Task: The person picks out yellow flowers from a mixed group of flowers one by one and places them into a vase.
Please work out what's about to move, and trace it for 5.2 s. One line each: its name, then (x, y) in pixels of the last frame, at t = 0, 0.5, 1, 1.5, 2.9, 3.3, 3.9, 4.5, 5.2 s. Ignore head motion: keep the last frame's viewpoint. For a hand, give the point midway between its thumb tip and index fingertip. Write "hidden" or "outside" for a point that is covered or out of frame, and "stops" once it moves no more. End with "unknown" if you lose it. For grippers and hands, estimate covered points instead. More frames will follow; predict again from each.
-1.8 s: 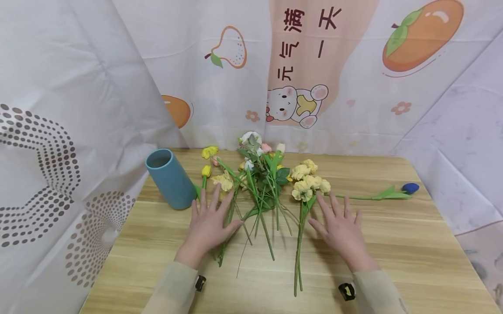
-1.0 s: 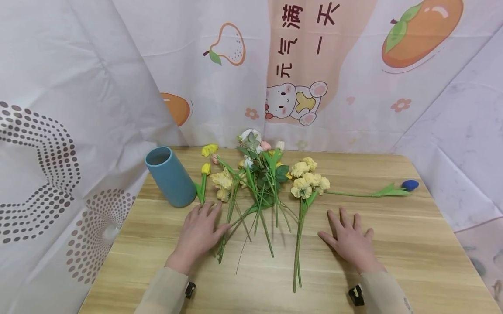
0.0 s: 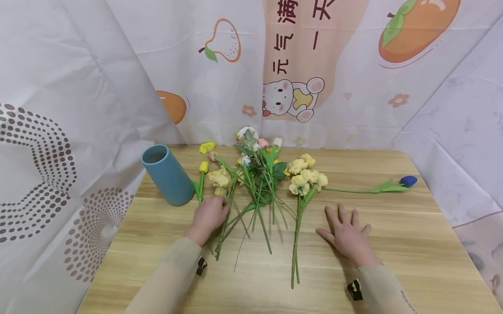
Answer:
pink tulip: (230, 169) (230, 169) (230, 169) (230, 167) (285, 137) (335, 149) (357, 183) (349, 189) (349, 189)
left hand: (231, 208) (238, 204) (242, 205) stops
right hand: (327, 219) (329, 215) (300, 181) (269, 189) (327, 181) (370, 201) (383, 227) (354, 212) (289, 205)

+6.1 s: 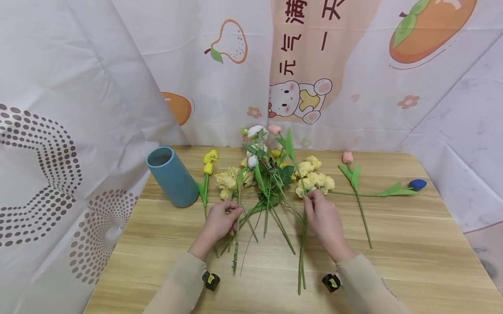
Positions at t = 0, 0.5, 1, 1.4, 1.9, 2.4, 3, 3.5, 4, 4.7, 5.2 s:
pink tulip: (295, 163) (322, 156) (360, 167) (372, 186) (371, 197) stops
white rose branch: (268, 160) (268, 160) (268, 160) (268, 160) (268, 160) (268, 160) (268, 160) (270, 159) (281, 141) (341, 142) (372, 163)
left hand: (246, 213) (247, 213) (246, 213) (246, 213) (246, 213) (247, 213) (248, 212) (248, 211) (247, 208) (244, 204) (244, 202)
right hand: (312, 200) (338, 197) (369, 207) (384, 222) (383, 232) (368, 210) (300, 211) (303, 212) (311, 207) (357, 213) (385, 227)

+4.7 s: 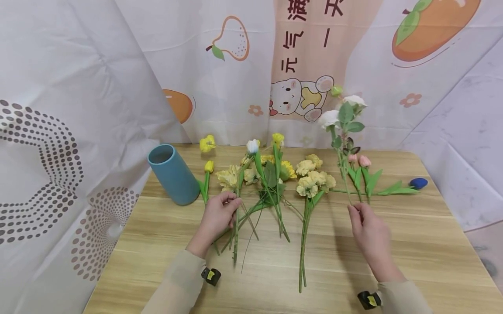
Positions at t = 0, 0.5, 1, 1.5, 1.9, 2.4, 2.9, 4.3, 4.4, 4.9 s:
yellow poppy branch: (239, 171) (239, 169) (240, 168) (247, 167) (251, 167) (259, 169) (258, 167) (215, 126) (212, 121) (198, 99)
white rose branch: (343, 140) (374, 161) (376, 176) (380, 182) stops
bluish-white tulip: (267, 186) (267, 186) (267, 186) (267, 186) (267, 186) (280, 182) (301, 175) (378, 194) (378, 194) (358, 201)
left hand: (245, 202) (246, 200) (247, 200) (253, 199) (257, 200) (262, 201) (260, 199) (218, 161) (213, 157) (195, 135)
right hand: (358, 211) (386, 225) (395, 233) (344, 213) (294, 207) (282, 208) (302, 207) (379, 224) (382, 226) (381, 220)

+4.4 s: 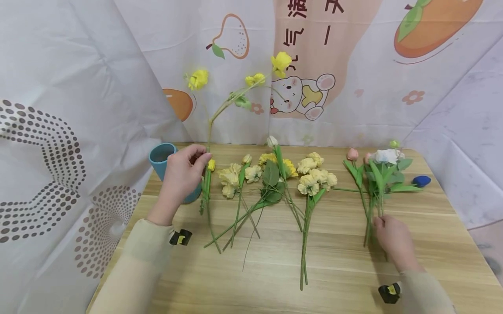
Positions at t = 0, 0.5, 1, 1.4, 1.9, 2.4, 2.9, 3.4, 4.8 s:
yellow poppy branch: (212, 120) (198, 97) (201, 83) (202, 84) (201, 85) (197, 109) (190, 125) (191, 125) (190, 132)
bluish-white tulip: (380, 193) (359, 200) stops
left hand: (213, 155) (196, 134) (190, 115) (189, 113) (187, 113) (182, 138) (176, 148) (180, 139) (156, 149)
right hand: (384, 224) (382, 218) (367, 218) (363, 219) (359, 224) (357, 226) (355, 228) (355, 228) (337, 225)

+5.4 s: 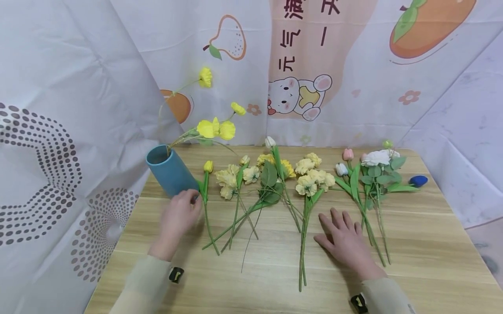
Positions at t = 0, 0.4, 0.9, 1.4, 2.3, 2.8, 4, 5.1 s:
bright yellow tulip: (205, 201) (205, 202) (207, 201) (213, 187) (237, 187) (216, 172) (172, 150) (170, 152)
left hand: (201, 198) (210, 214) (206, 216) (212, 200) (220, 186) (201, 168) (169, 155) (202, 184)

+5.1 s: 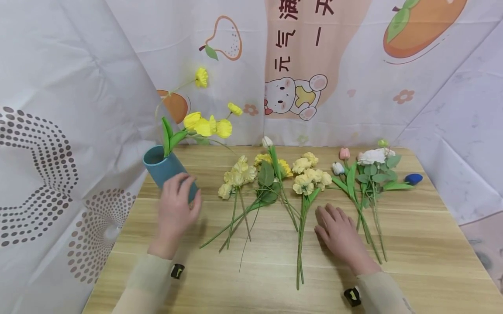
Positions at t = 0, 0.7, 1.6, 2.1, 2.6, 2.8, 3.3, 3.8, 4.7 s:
cream-white tulip: (278, 178) (278, 178) (277, 178) (286, 166) (345, 166) (359, 173) (364, 185) (358, 191) (358, 191)
pale yellow tulip: (236, 193) (236, 193) (236, 193) (236, 193) (236, 193) (235, 193) (235, 191) (231, 179) (246, 173)
left hand: (199, 184) (235, 210) (236, 220) (236, 219) (235, 216) (235, 218) (234, 215) (232, 208) (229, 195)
right hand: (324, 217) (299, 213) (297, 218) (306, 210) (354, 213) (367, 218) (373, 228) (367, 220) (324, 227)

